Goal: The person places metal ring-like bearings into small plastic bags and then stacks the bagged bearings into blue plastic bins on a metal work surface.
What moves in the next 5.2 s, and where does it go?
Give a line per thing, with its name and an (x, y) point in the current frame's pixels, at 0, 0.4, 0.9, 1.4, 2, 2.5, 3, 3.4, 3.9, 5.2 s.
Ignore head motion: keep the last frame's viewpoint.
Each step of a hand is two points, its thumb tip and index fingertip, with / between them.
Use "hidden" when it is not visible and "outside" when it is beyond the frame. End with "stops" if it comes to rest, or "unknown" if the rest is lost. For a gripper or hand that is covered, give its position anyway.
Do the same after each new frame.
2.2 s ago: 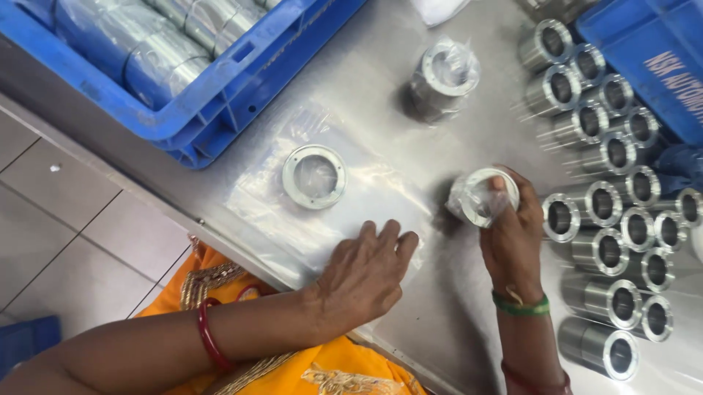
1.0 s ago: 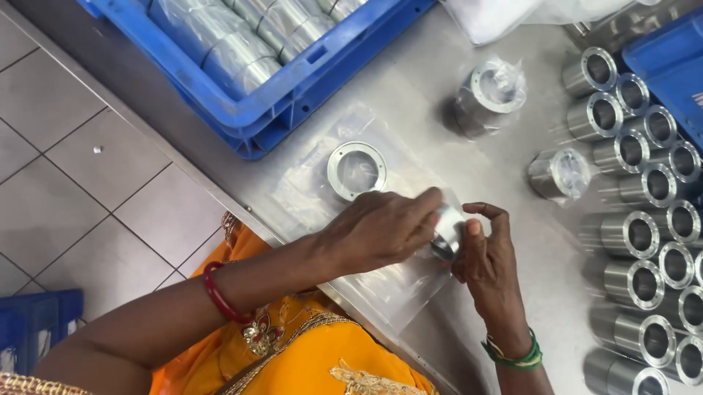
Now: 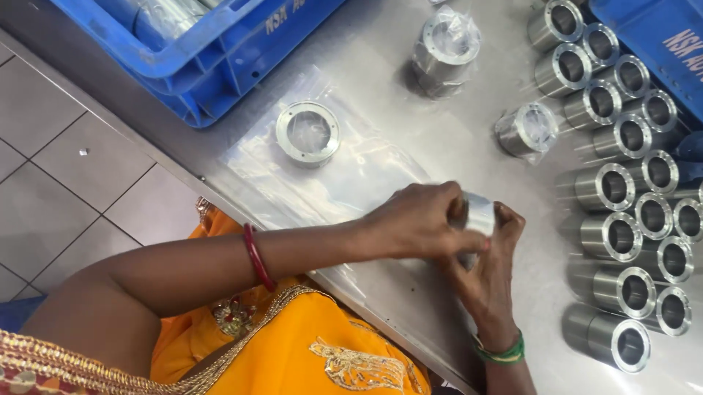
metal ring bearing: (475, 223) (464, 196) (463, 128) stops
metal ring bearing: (606, 187) (606, 187) (591, 185) (445, 228) (385, 179) (448, 208) (454, 220) (441, 173) stops
metal ring bearing: (612, 236) (612, 236) (612, 236) (612, 236) (612, 236) (612, 236) (612, 236) (612, 236) (565, 237) (435, 217)
left hand: (473, 242)/(451, 203) (387, 253)/(391, 221) (384, 243)/(366, 229) (394, 211)/(385, 213) (493, 223)/(473, 215) (425, 213)/(432, 188) (400, 261)/(404, 208) (373, 258)/(383, 228) (368, 238)/(350, 224) (403, 249)/(418, 203)
right hand: (438, 249)/(461, 217) (482, 165)/(481, 162) (556, 182)/(597, 175) (440, 234)/(457, 181) (423, 241)/(442, 216) (449, 249)/(438, 224) (457, 203)/(488, 182) (514, 152)/(521, 152) (527, 233)/(575, 225) (427, 262)/(428, 251)

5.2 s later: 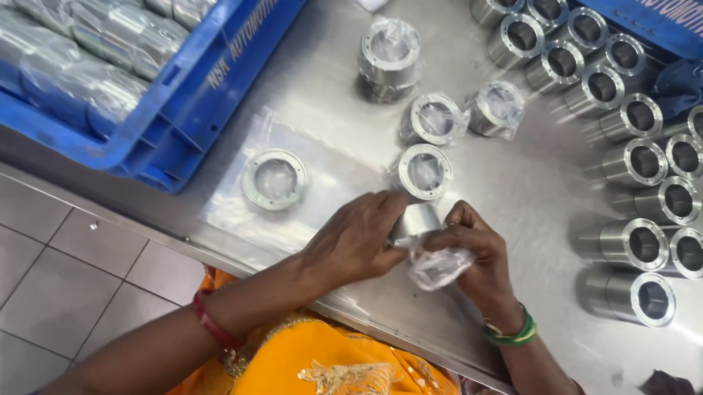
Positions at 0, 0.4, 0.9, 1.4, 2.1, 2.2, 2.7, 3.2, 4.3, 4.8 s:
metal ring bearing: (495, 109) (495, 109) (495, 109) (480, 129) (524, 236) (522, 254) (429, 200) outside hidden hidden
metal ring bearing: (432, 121) (432, 121) (432, 121) (457, 156) (500, 215) (502, 235) (356, 99) outside hidden hidden
metal ring bearing: (421, 172) (421, 172) (444, 183) (440, 147) (480, 197) (484, 220) (336, 91) outside hidden hidden
metal ring bearing: (415, 225) (444, 238) (540, 118) (544, 173) (550, 246) (544, 265) (435, 216) outside hidden hidden
left hand: (399, 258)/(402, 212) (443, 258)/(419, 223) (459, 216)/(447, 149) (456, 200)/(462, 115) (482, 237)/(497, 181) (468, 263)/(508, 202) (392, 193)/(420, 148) outside outside (399, 304)/(395, 258)
right hand: (426, 265)/(425, 254) (429, 274)/(448, 231) (542, 95)/(545, 97) (470, 159)/(478, 116) (509, 262)/(526, 206) (499, 285)/(528, 214) (422, 228)/(440, 155) outside (312, 68)/(303, 35) outside

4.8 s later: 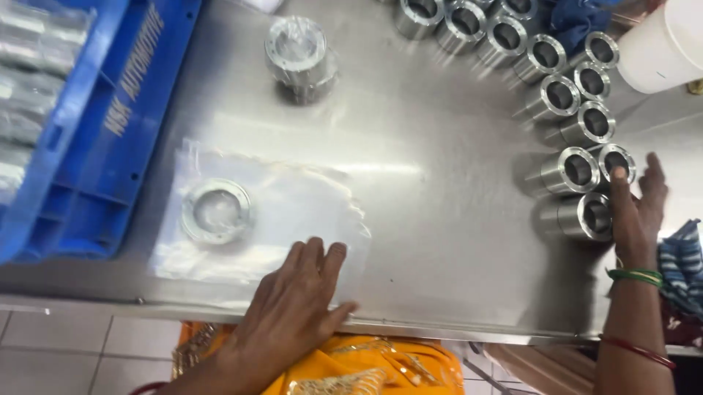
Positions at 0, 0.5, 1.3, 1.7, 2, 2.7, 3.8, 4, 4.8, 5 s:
metal ring bearing: hidden hidden (447, 231) (412, 172) (402, 194) (343, 195) (369, 178) (381, 187) (314, 125) (314, 125)
metal ring bearing: (588, 216) (588, 216) (435, 181) (397, 122) (397, 120) (397, 120) (397, 120) (397, 120) (404, 160) (398, 195)
left hand: (353, 297)/(341, 252) (340, 266)/(317, 237) (336, 255)/(325, 256) (326, 254)/(317, 233) (316, 233)/(311, 235) (318, 182)/(307, 184) (368, 200)/(349, 167) (372, 209)/(355, 191) (329, 247)/(306, 247) (325, 220)/(317, 225)
right hand: (620, 174)/(660, 159) (540, 160)/(549, 161) (412, 247)/(446, 188) (379, 200)/(408, 134) (376, 222)/(391, 163) (341, 188)/(350, 171) (384, 223)/(372, 195) (358, 218)/(377, 169) (370, 188)/(387, 134) (374, 215)/(388, 161)

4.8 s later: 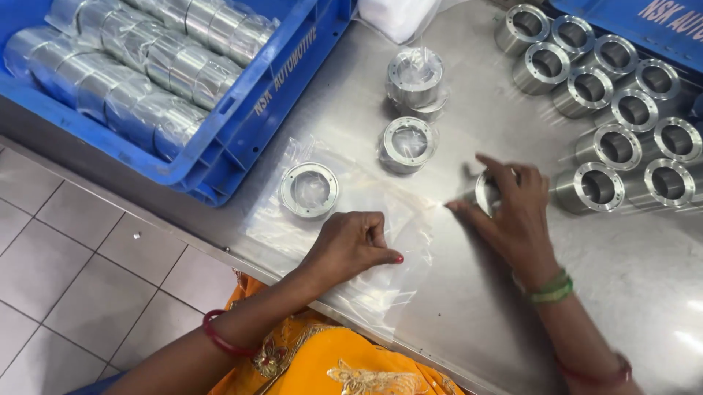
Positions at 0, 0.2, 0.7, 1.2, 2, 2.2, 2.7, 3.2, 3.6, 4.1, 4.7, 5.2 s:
metal ring bearing: (491, 191) (478, 222) (392, 220) (368, 209) (473, 235) (489, 247) (465, 233) (452, 224) (472, 221) (440, 66) (417, 75) (415, 62)
metal ring bearing: (415, 75) (415, 75) (415, 75) (415, 75) (415, 75) (415, 75) (415, 75) (415, 75) (415, 75) (289, 70) (325, 78) (366, 123)
left hand: (397, 258)/(375, 251) (400, 231)/(390, 233) (388, 188)/(375, 186) (361, 179)/(350, 194) (471, 200)/(450, 223) (498, 216)/(478, 236) (505, 224)/(495, 240) (438, 238)/(434, 208) (471, 234)/(444, 219) (361, 107)/(351, 72) (351, 92)/(351, 91) (374, 73)/(380, 87)
right hand: (448, 210)/(477, 163) (449, 237)/(473, 188) (407, 203)/(420, 189) (373, 187)/(378, 183) (578, 250)/(598, 246) (465, 295)/(491, 252) (502, 294)/(551, 200) (471, 263)/(461, 254) (449, 241)/(477, 204) (437, 42)/(429, 52) (409, 69)/(422, 40) (369, 157)/(371, 52)

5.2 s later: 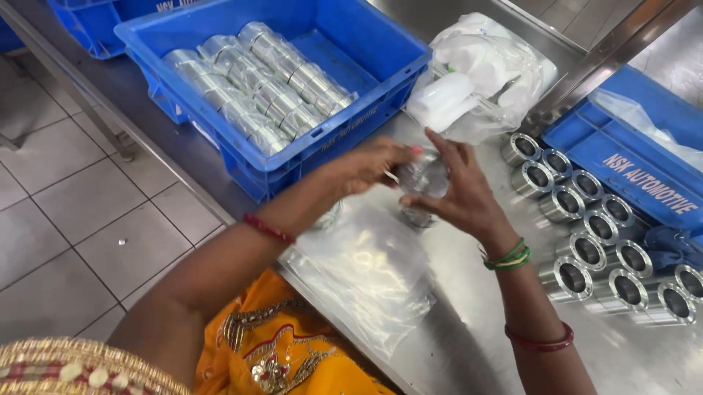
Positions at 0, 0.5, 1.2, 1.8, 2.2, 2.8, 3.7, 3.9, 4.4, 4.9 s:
metal ring bearing: (418, 214) (418, 214) (411, 191) (406, 173) stops
metal ring bearing: (421, 174) (434, 184) (433, 178) (413, 149) (416, 160) stops
metal ring bearing: (567, 279) (567, 279) (567, 279) (567, 279) (567, 279) (568, 299) (438, 273) (436, 272) (429, 268) (469, 253)
left hand: (418, 149)/(417, 161) (435, 198)/(424, 166) (420, 200)/(435, 185) (403, 174)/(387, 143) (410, 196)/(396, 147) (395, 266)/(394, 265) (441, 242)/(430, 242) (479, 261)/(469, 262) (426, 281)/(424, 252) (426, 296)/(423, 251)
right hand: (407, 203)/(430, 132) (423, 197)/(453, 166) (412, 202)/(438, 156) (404, 179)/(412, 116) (414, 195)/(432, 135) (532, 294)/(575, 279) (420, 268)/(435, 249) (429, 276)/(451, 250) (441, 310)/(427, 290) (472, 232)/(496, 222)

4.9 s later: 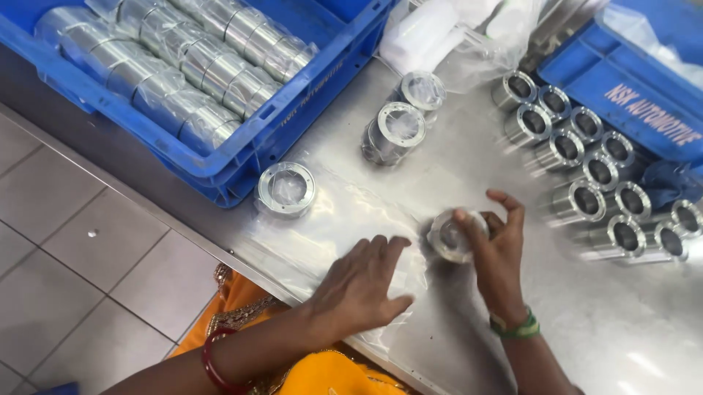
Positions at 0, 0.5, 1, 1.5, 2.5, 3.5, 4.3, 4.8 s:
metal ring bearing: (456, 235) (422, 158) stops
metal ring bearing: (514, 90) (516, 74) (471, 148) (422, 252) (423, 256) (436, 131) (423, 162) (423, 162)
metal ring bearing: (528, 125) (523, 137) (515, 153) (516, 155) (516, 155) (516, 155) (454, 255) (347, 234)
left hand: (412, 296)/(404, 243) (376, 263)/(373, 265) (386, 258)/(376, 250) (386, 241)/(377, 245) (407, 263)/(406, 238) (365, 286)/(368, 271) (382, 259)/(372, 256) (434, 255)/(419, 244)
right hand: (457, 215)/(483, 196) (478, 63)/(495, 72) (442, 157)/(461, 126) (426, 253)/(435, 218) (430, 290)/(419, 280) (454, 106)/(450, 116) (432, 258)/(458, 214) (400, 267)/(413, 228)

